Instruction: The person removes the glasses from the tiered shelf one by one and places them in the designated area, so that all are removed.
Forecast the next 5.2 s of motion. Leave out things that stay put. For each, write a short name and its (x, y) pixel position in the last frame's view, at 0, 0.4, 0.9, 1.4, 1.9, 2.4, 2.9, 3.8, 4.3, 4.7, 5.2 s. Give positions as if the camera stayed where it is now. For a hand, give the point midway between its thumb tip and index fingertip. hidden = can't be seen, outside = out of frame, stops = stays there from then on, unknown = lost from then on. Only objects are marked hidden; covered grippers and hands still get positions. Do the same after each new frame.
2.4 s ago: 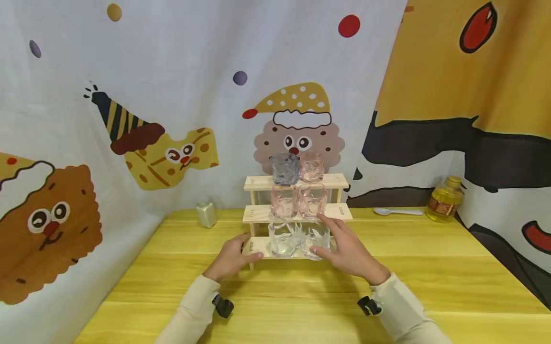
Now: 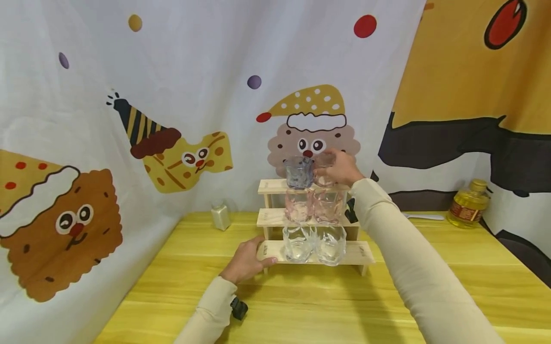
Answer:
pink glass: (325, 170) (340, 164) (377, 175) (394, 197) (386, 221) (381, 228) stops
right hand: (321, 161) (338, 154) (372, 166) (388, 190) (382, 212) (380, 219) (376, 218) (377, 199) (354, 177) (328, 168) (304, 165)

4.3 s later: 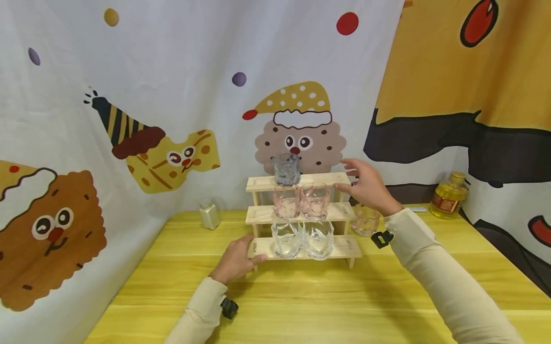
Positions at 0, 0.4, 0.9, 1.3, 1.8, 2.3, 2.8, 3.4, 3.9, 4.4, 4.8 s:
blue-gray glass: (287, 169) (287, 169) (287, 170) (286, 170) (285, 169) (287, 169) (298, 156) (321, 163) (350, 174) (379, 195) (397, 207)
right hand: (340, 173) (315, 164) (292, 162) (286, 160) (285, 159) (286, 157) (297, 145) (320, 148) (349, 161) (379, 182) (399, 194)

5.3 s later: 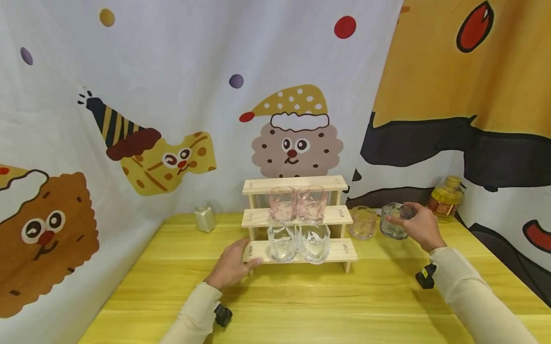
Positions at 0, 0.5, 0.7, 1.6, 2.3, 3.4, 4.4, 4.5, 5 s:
pink glass: (311, 204) (311, 204) (311, 204) (311, 204) (311, 204) (312, 202) (339, 198) (346, 198) (385, 200)
right hand: (399, 209) (395, 215) (394, 216) (392, 214) (355, 198) (315, 193) (345, 188) (353, 188) (391, 188)

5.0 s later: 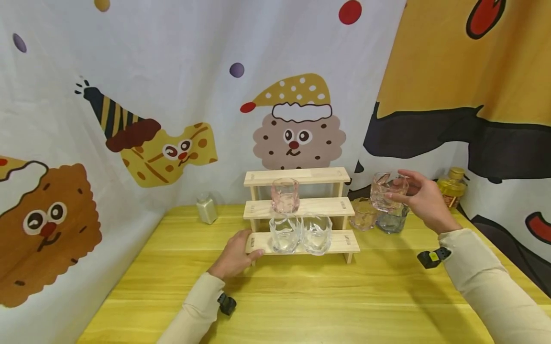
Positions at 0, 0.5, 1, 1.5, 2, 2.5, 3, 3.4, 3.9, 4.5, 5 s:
pink glass: (388, 193) (414, 194) (430, 203) (426, 218) stops
right hand: (395, 181) (424, 183) (446, 194) (440, 210) (435, 213) (434, 213) (383, 199) (323, 198) (289, 187) (284, 186) (284, 183)

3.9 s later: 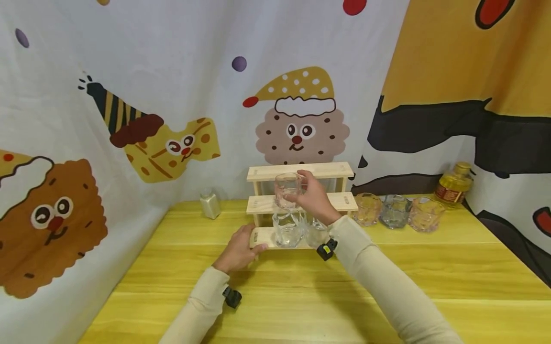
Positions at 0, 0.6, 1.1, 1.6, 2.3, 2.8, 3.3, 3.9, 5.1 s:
pink glass: (288, 191) (287, 191) (286, 188) (297, 175) (339, 183) (367, 191) (379, 204) (379, 225) (375, 228)
right hand: (292, 183) (287, 182) (287, 178) (297, 166) (341, 171) (370, 181) (381, 194) (378, 217) (375, 218)

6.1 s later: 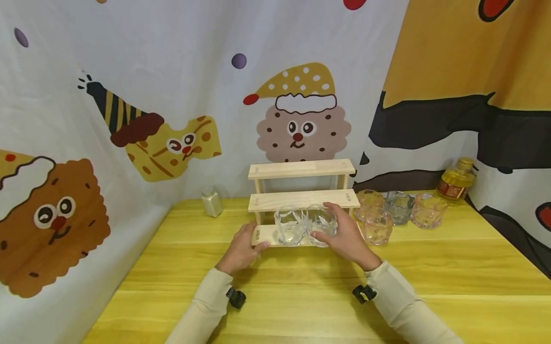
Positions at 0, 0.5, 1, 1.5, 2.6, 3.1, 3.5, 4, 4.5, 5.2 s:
clear glass: (321, 226) (321, 226) (326, 223) (346, 219) (426, 217) (425, 227) (413, 230) (409, 229) stops
right hand: (319, 218) (320, 217) (325, 214) (346, 209) (432, 205) (429, 216) (417, 220) (413, 217) (387, 214) (297, 224)

